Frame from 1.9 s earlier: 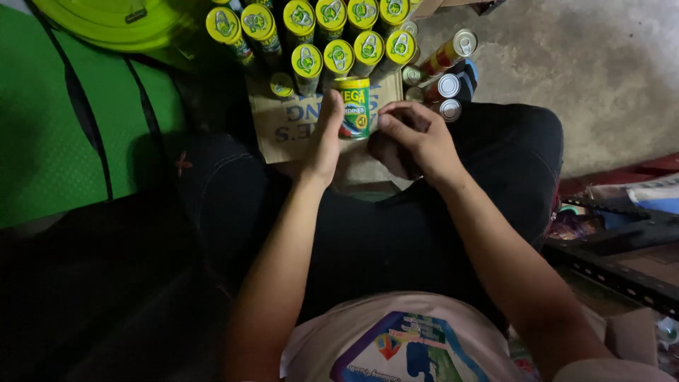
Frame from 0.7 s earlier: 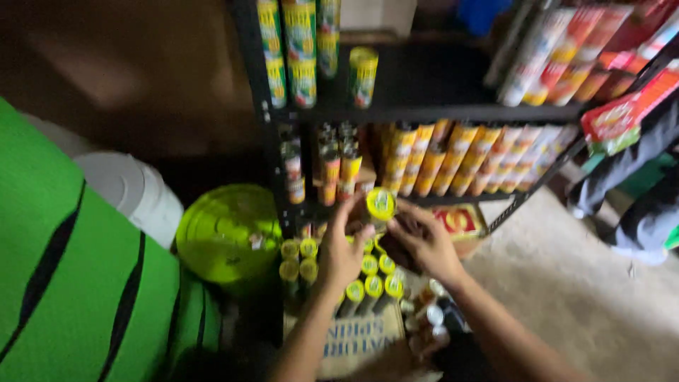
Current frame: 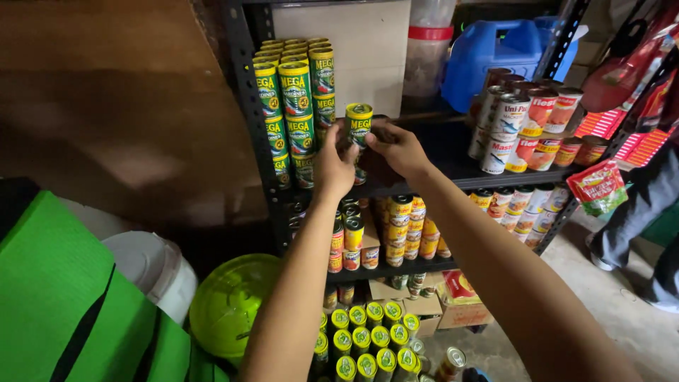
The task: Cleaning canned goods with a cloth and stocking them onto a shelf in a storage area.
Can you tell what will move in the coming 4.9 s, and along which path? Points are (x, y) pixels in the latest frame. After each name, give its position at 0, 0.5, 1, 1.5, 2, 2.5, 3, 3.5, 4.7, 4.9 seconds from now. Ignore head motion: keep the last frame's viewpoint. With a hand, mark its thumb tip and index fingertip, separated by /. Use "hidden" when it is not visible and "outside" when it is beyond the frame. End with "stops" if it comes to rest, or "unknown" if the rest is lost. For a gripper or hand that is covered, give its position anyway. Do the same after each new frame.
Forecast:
green Mega sardines can with yellow lid: (359, 126) (355, 121) (357, 112) hidden hidden hidden hidden hidden hidden hidden
green Mega sardines can with yellow lid: (322, 370) (322, 370) (322, 370) (312, 356) (308, 350) (311, 354) (367, 374) outside (368, 369) outside
dark brown cloth: (380, 163) (376, 166) (389, 194) (416, 362) (389, 373) (379, 375) (381, 351) (370, 362) outside (383, 356)
left hand: (357, 146)/(341, 121) (357, 152)/(339, 126) (351, 185)/(342, 163) (292, 355)/(279, 355) (321, 361)/(294, 348) (307, 352)/(298, 351) (352, 359)/(365, 350) (355, 367)/(374, 362) (350, 371)/(366, 379) (360, 365)/(375, 361)
right hand: (368, 137)/(363, 126) (364, 144)/(360, 132) (382, 176)/(387, 151) (427, 332)/(407, 330) (395, 345)/(383, 350) (384, 351)/(371, 356) (386, 356)/(389, 340) (375, 374)/(373, 358) outside (378, 376)/(383, 368)

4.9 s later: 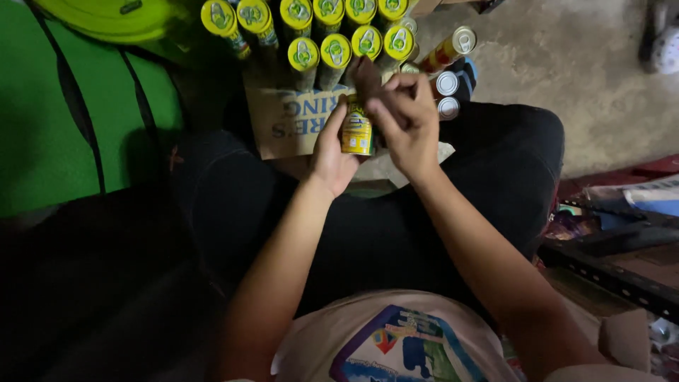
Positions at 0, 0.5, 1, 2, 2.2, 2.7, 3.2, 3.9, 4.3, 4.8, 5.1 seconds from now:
green Mega sardines can with yellow lid: (358, 126) (362, 126) (361, 127) (352, 128) (356, 130) (355, 124) (357, 119) (352, 118) (346, 107) (351, 107) (352, 118)
dark brown cloth: (375, 93) (379, 90) (372, 95) (356, 107) (364, 106) (367, 107) (358, 117) (360, 113) (348, 129) (352, 123) (368, 105)
left hand: (340, 106)/(362, 101) (343, 105)/(363, 98) (341, 105)/(359, 93) (330, 98)/(354, 93) (338, 104)/(356, 94) (336, 95)/(364, 93) (340, 97)/(365, 96) (338, 101)/(349, 91) (325, 115)/(336, 120) (333, 97)/(353, 98) (338, 97)/(356, 90)
right hand: (365, 119)/(373, 110) (370, 117)/(381, 111) (362, 126)/(373, 114) (355, 140)/(364, 127) (370, 123)/(378, 114) (368, 127)/(377, 115) (367, 134)/(374, 122) (357, 145)/(362, 132) (352, 163)/(353, 143) (356, 152)/(356, 135) (377, 121)/(380, 110)

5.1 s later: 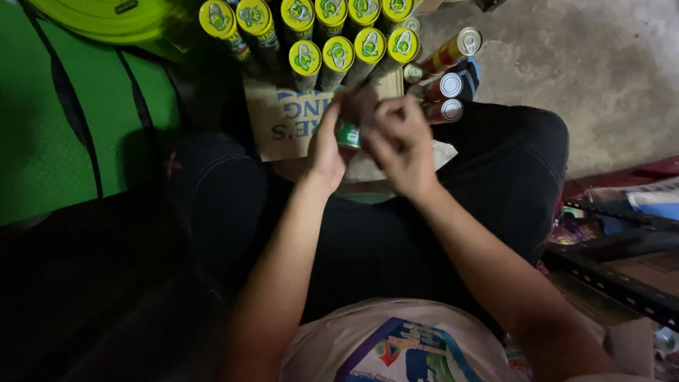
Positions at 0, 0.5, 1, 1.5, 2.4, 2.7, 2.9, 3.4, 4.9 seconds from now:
green Mega sardines can with yellow lid: (349, 123) (350, 108) (333, 104) (336, 106) (343, 101) (343, 101) (355, 111) hidden (354, 122)
dark brown cloth: (363, 110) (393, 117) (369, 120) (381, 111) (387, 135) (401, 126) (401, 123) (378, 131) (390, 119)
left hand: (334, 103)/(352, 95) (324, 93)/(354, 94) (336, 102)/(350, 92) (336, 104)/(337, 94) (347, 104)/(340, 84) (360, 118)/(341, 74) (357, 129)/(362, 85) (357, 131)/(364, 88) (350, 136)/(371, 90)
right hand: (373, 125)/(375, 115) (405, 96)/(394, 93) (365, 134)/(367, 120) (373, 123)/(373, 109) (374, 131)/(380, 123) (400, 109)/(402, 97) (401, 114)/(404, 108) (368, 141)/(370, 131) (377, 135)/(379, 108)

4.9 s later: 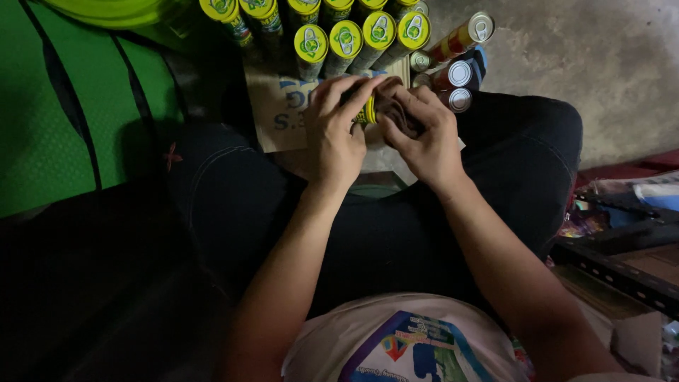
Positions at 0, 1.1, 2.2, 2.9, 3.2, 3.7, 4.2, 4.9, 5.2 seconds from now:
green Mega sardines can with yellow lid: (359, 109) (362, 112) (366, 123) (364, 107) (363, 109) (363, 92) (369, 94) (384, 89) (385, 91)
dark brown cloth: (397, 107) (397, 108) (400, 118) (384, 123) (390, 104) (404, 126) (410, 127) (405, 139) (404, 142)
left hand: (354, 124)/(378, 75) (356, 134)/(383, 74) (368, 145)/(382, 79) (348, 127)/(371, 77) (353, 128)/(367, 80) (359, 116)/(363, 64) (382, 107)/(347, 60) (383, 109)/(360, 62) (382, 114)/(361, 70)
right hand: (382, 124)/(385, 95) (390, 124)/(389, 92) (393, 121)/(391, 100) (377, 144)/(371, 116) (386, 118)/(387, 95) (421, 98)/(399, 94) (426, 93)/(414, 88) (403, 100)/(398, 85) (405, 104)/(394, 88)

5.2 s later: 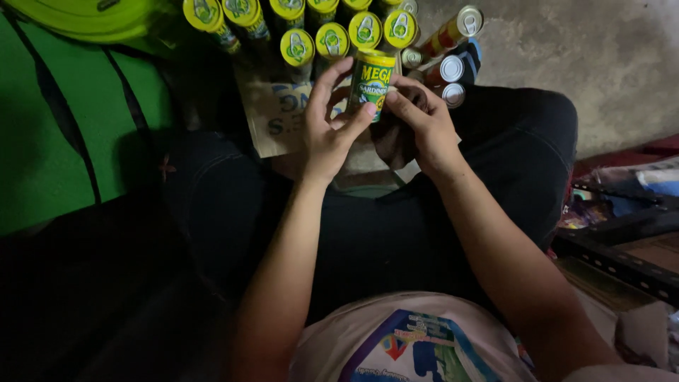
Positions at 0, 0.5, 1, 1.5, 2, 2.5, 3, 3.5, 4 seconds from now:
green Mega sardines can with yellow lid: (371, 85) (372, 79) outside hidden hidden hidden hidden hidden hidden
dark brown cloth: (396, 134) (394, 139) outside hidden hidden hidden hidden (396, 105) (383, 101)
left hand: (371, 108)/(348, 62) (359, 118)/(346, 81) outside unknown
right hand: (394, 95)/(383, 79) (380, 112)/(376, 91) outside unknown

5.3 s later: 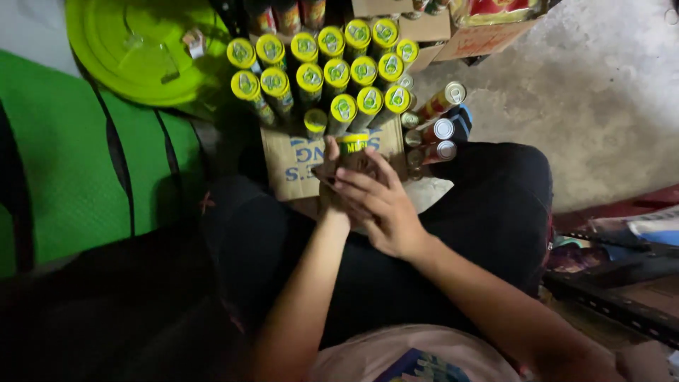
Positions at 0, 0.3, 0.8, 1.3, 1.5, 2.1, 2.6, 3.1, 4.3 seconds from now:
green Mega sardines can with yellow lid: (353, 156) (352, 173) (363, 152) (360, 167) (357, 169) (356, 161) (365, 178) (359, 172) (357, 160)
dark brown cloth: (346, 185) (368, 150) (357, 173) (349, 167) (358, 164) (341, 172) (371, 146) (364, 166) (348, 174)
left hand: (337, 154)/(361, 144) (330, 149)/(360, 141) (341, 150)/(354, 134) (339, 159)/(355, 149) (328, 155)/(354, 144) (326, 137)/(368, 136) (341, 160)/(358, 150) (332, 146)/(359, 142) (329, 144)/(357, 139)
right hand: (368, 204)/(344, 186) (374, 182)/(367, 149) (372, 192)/(356, 166) (377, 184)/(359, 164) (374, 186)/(374, 162) (375, 193)/(351, 168) (379, 178)/(372, 145) (372, 183)/(374, 171) (374, 192)/(364, 164)

